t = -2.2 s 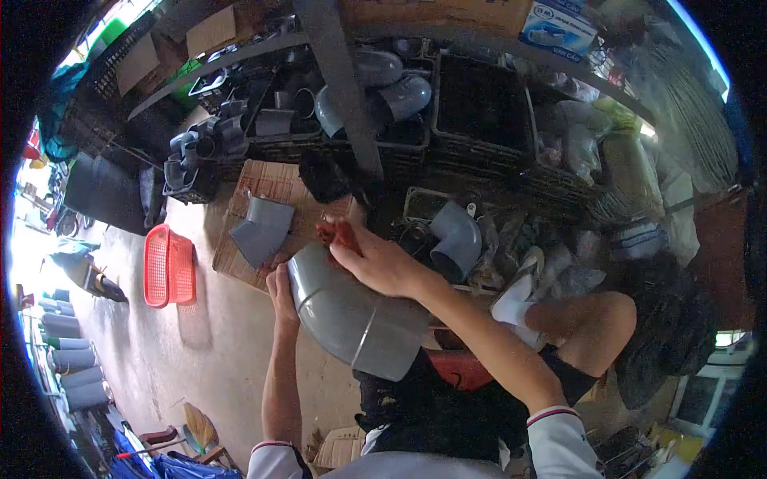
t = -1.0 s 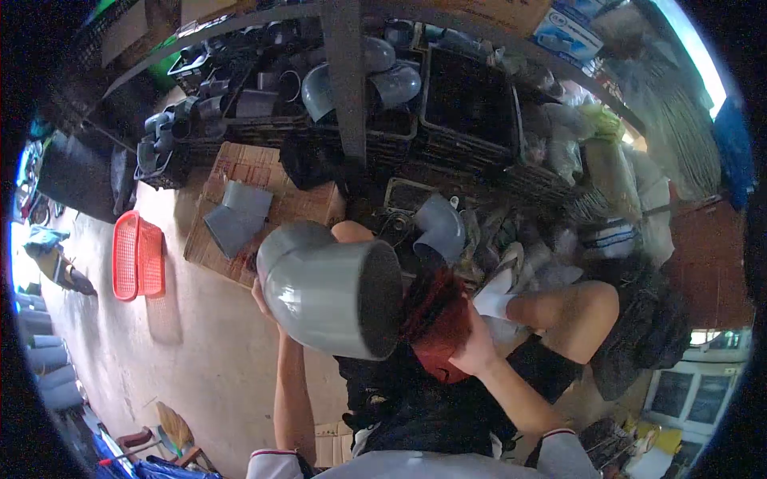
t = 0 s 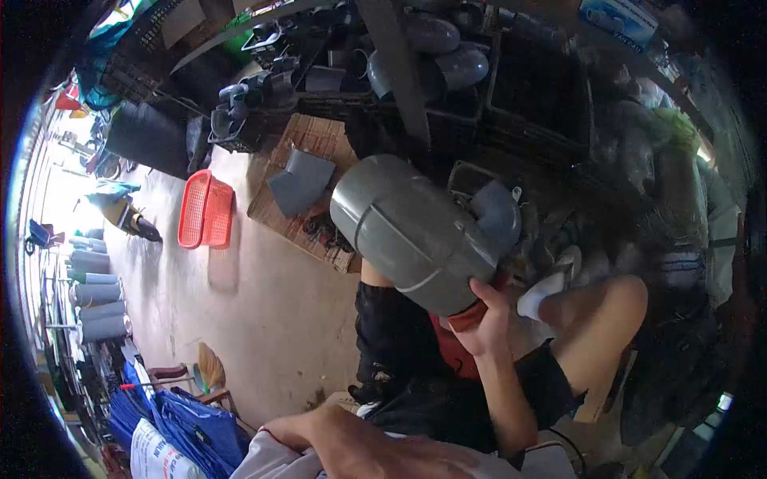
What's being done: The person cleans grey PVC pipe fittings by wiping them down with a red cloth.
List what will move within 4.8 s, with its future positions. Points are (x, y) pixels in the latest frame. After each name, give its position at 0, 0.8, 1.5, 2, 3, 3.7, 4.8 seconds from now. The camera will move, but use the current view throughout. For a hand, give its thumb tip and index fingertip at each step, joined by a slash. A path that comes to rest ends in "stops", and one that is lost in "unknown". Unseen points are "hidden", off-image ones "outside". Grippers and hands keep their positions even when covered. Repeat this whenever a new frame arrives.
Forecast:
large grey PVC elbow fitting: (411, 234) (416, 251) (437, 267) (451, 267) (444, 255) (445, 260) (435, 254)
left hand: outside outside outside outside outside outside outside/(492, 431)
right hand: (474, 283)/(463, 257) (463, 292)/(444, 269) (469, 291)/(449, 265) (477, 288)/(456, 263) (469, 287)/(449, 267) (472, 288)/(450, 266) (466, 293)/(453, 278)

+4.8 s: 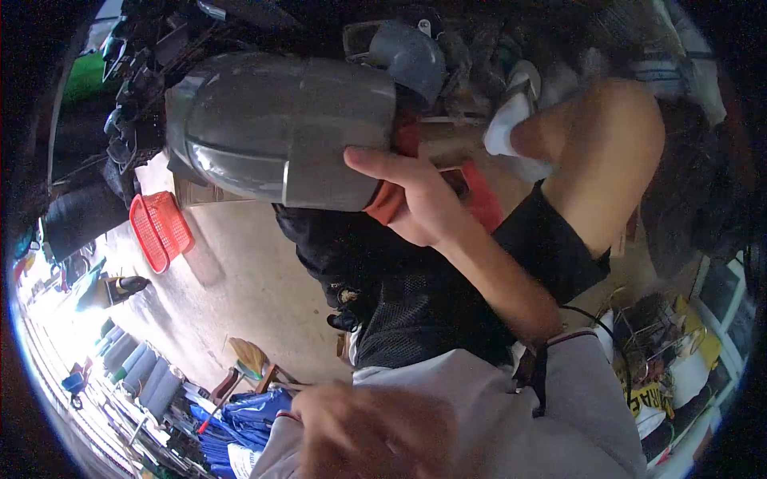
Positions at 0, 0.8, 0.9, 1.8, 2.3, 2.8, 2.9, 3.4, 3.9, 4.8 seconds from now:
large grey PVC elbow fitting: (282, 132) (211, 219) (236, 158) (216, 148) (227, 158) (233, 182) (238, 183) (247, 168) (285, 137) (331, 105)
red cloth with dark stripes: (393, 186) (194, 162) (183, 167) (234, 173) (256, 230) (265, 241) (266, 244) (274, 254) (323, 201) (382, 156)
left hand: outside/(434, 418) (287, 227)/(164, 209) (277, 220)/(170, 188) (291, 219)/(211, 126) (260, 271)/(156, 216) (273, 280)/(272, 227) (273, 281)/(272, 225) (183, 194)/(224, 140) (285, 49)/(309, 49) (390, 22)/(385, 32)
right hand: (350, 159)/(335, 146) (150, 196)/(157, 223) (141, 219)/(168, 230) (156, 137)/(177, 166) (232, 276)/(271, 255) (331, 77)/(211, 123) (344, 75)/(231, 112) (233, 311)/(245, 253) (263, 218)/(285, 178) (360, 204)/(370, 157)

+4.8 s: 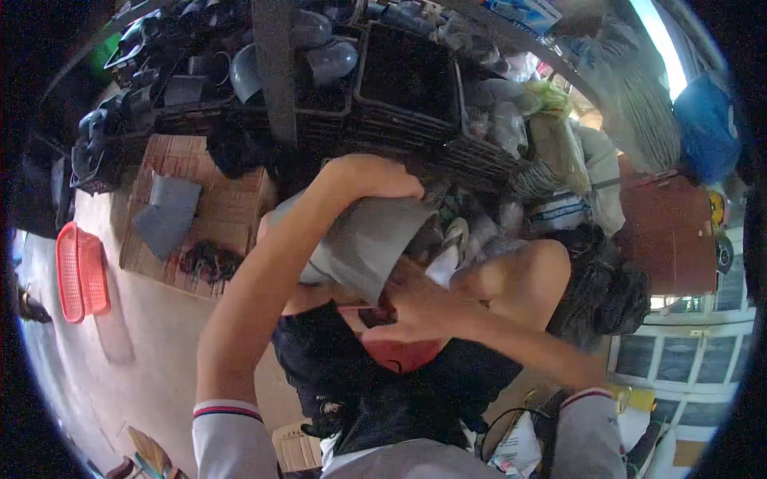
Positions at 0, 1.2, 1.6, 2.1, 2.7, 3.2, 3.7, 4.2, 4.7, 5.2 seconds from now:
large grey PVC elbow fitting: (357, 245) (389, 280) (401, 278) (378, 270) (366, 286) (357, 277) (365, 277) (357, 284) (339, 274) (348, 265)
red cloth with dark stripes: (389, 293) (439, 292) (395, 342) (363, 312) hidden hidden (286, 202) (344, 233) (402, 264) (453, 291)
left hand: (420, 199)/(401, 198) (404, 299)/(419, 264) (399, 232)/(406, 217) (412, 212)/(408, 213) (397, 311)/(410, 293) (385, 325)/(404, 306) (413, 314)/(424, 305) (372, 303)/(380, 291) (328, 258)/(334, 246) (295, 197)/(309, 201)
right hand: (371, 326)/(376, 292) (461, 257)/(429, 244) (373, 384)/(356, 332) (364, 359)/(351, 310) (302, 285)/(275, 311) (322, 266)/(293, 283) (352, 258)/(325, 275) (324, 291)/(302, 303) (300, 343)/(299, 319) (469, 290)/(445, 278)

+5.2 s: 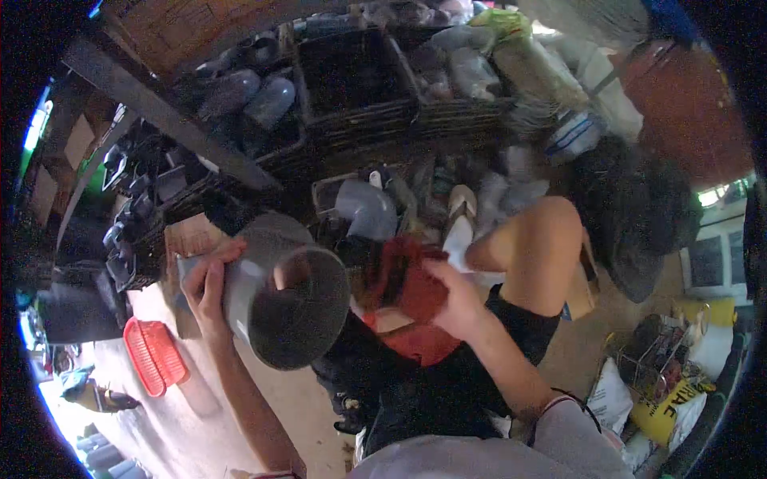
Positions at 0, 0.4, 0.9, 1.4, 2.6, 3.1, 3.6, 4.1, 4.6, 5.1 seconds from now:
large grey PVC elbow fitting: (283, 291) (276, 299) (360, 199) (376, 225) (366, 225) (352, 251) (363, 256) (343, 216) (356, 231) (357, 231)
red cloth with dark stripes: (401, 281) (346, 280) (462, 206) hidden (429, 225) (428, 256) (422, 248) (415, 262) (398, 272) (415, 271)
left hand: (216, 260)/(235, 255) (190, 295)/(211, 258) (333, 267)/(312, 206) (310, 247)/(360, 231) (303, 231)/(337, 212) (299, 258)/(322, 251) (323, 264)/(349, 253) (331, 248)/(355, 233) (305, 248)/(343, 228) (302, 238)/(345, 214)
right hand: (413, 277)/(395, 269) (321, 300)/(327, 264) (445, 187)/(434, 179) (386, 284)/(395, 261) (403, 233)/(403, 217) (428, 241)/(412, 235) (416, 251)/(429, 208) (408, 259)/(407, 225) (389, 291)/(392, 247) (403, 287)/(415, 238)

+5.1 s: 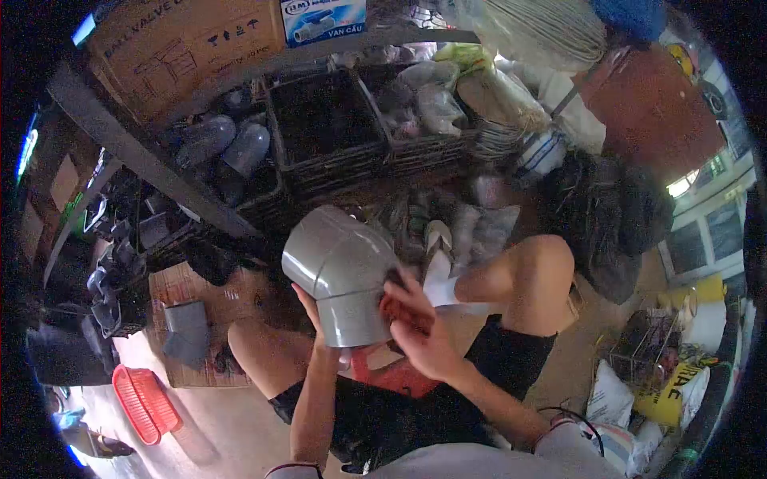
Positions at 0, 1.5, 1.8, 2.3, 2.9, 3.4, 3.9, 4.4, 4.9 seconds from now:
large grey PVC elbow fitting: (342, 275) (261, 291) (285, 300) (291, 274) (300, 263) (296, 251) (277, 262) (203, 298) (208, 315)
red cloth with dark stripes: (401, 309) (456, 174) (460, 140) (457, 145) (453, 146) (449, 150) (440, 152) (423, 156) (421, 155)
left hand: (290, 285)/(329, 259) (241, 310)/(244, 299) (283, 297)/(247, 303) (306, 253)/(260, 247) (302, 255)/(272, 247) (308, 246)/(262, 239) (257, 271)/(278, 260) (206, 300)/(178, 289) (223, 327)/(201, 316)
right hand: (392, 325)/(399, 279) (479, 142)/(452, 142) (482, 115)/(459, 110) (480, 119)/(453, 113) (477, 118)/(450, 111) (468, 116)/(441, 114) (459, 117)/(433, 116) (439, 121)/(411, 122) (441, 120)/(413, 120)

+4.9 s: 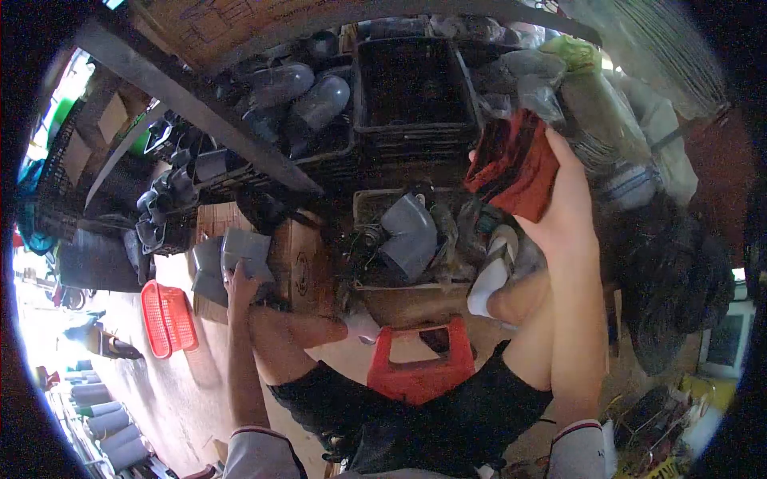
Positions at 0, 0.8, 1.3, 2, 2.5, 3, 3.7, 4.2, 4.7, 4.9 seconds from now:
red cloth with dark stripes: (513, 165) hidden hidden (537, 190) (414, 280) (454, 217) (389, 279) (422, 263) (430, 283) (432, 290)
grey PVC union fitting with ribbed collar: hidden hidden hidden (363, 247) (362, 289) (345, 258) (373, 251) (387, 260) (388, 247) (386, 249)
left hand: (258, 277)/(239, 260) (403, 119)/(393, 119) (382, 127)/(375, 126) (328, 213)/(349, 209) (324, 243)/(328, 270) (296, 220)/(320, 224) (334, 216)/(350, 238) (345, 217)/(353, 248) (332, 218)/(360, 232) (330, 221)/(356, 239)
right hand: (548, 129)/(513, 119) (639, 246)/(631, 236) (612, 252)/(602, 245) (566, 171)/(532, 151) (404, 264)/(395, 265) (467, 191)/(459, 198) (393, 287)/(391, 232) (420, 243)/(433, 238) (444, 229)/(424, 236) (439, 233)/(421, 245)

